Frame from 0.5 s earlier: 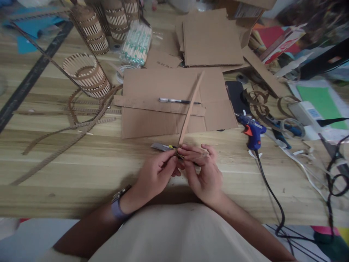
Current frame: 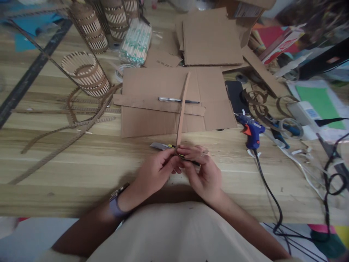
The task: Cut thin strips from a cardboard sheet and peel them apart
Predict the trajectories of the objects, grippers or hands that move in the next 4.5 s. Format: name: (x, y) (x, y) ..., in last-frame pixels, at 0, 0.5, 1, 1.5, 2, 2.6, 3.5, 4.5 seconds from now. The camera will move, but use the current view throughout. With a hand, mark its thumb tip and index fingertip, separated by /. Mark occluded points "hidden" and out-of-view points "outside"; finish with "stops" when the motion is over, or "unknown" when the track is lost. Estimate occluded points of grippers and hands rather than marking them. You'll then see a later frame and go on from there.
thin cardboard strip: (182, 115) (181, 116) (189, 113) (182, 117) (181, 117) (179, 122) (191, 114) (183, 123)
left hand: (180, 156)/(184, 160) (180, 158)/(182, 168) (181, 157)/(183, 165) (180, 160)/(182, 168) (180, 157)/(183, 161) (179, 159)/(184, 165) (180, 160)/(182, 166) (178, 159)/(178, 171)

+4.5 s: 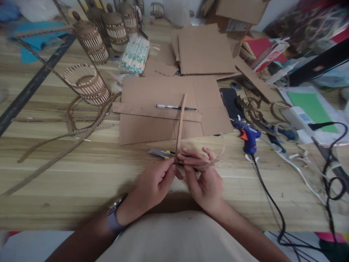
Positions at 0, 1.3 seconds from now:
left hand: (176, 165)/(177, 178) (176, 163)/(178, 170)

